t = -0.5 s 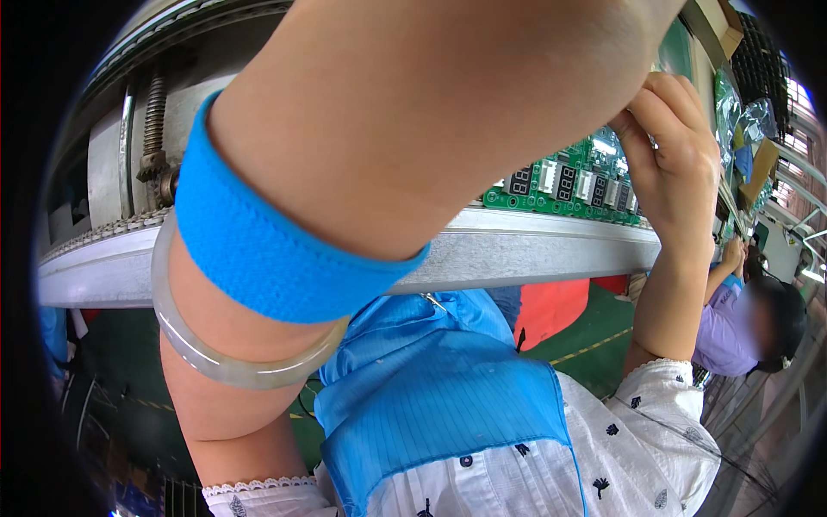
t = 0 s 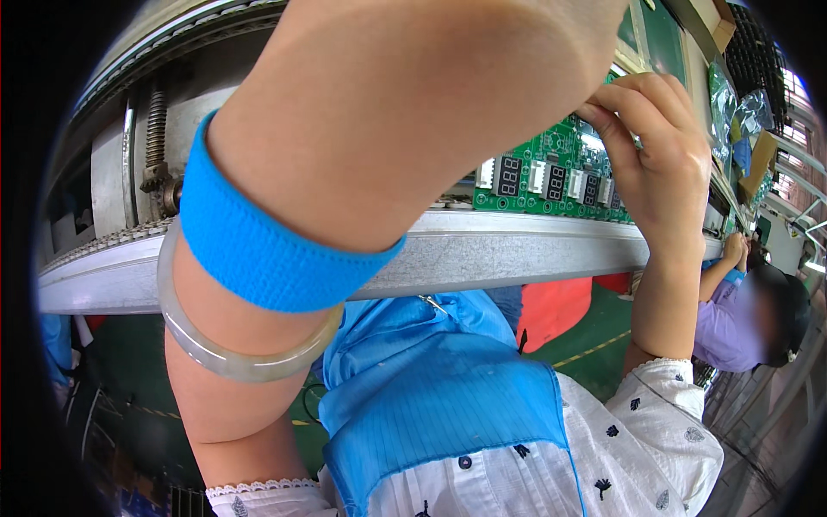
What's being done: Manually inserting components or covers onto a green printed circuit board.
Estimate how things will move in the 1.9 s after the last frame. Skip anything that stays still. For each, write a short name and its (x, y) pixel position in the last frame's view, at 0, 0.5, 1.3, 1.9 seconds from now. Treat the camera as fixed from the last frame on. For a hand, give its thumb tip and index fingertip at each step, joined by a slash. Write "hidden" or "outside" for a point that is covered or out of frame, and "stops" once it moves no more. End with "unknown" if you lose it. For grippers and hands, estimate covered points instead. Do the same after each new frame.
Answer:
right hand: (588, 110)/(593, 99) (658, 20)/(659, 11) outside unknown

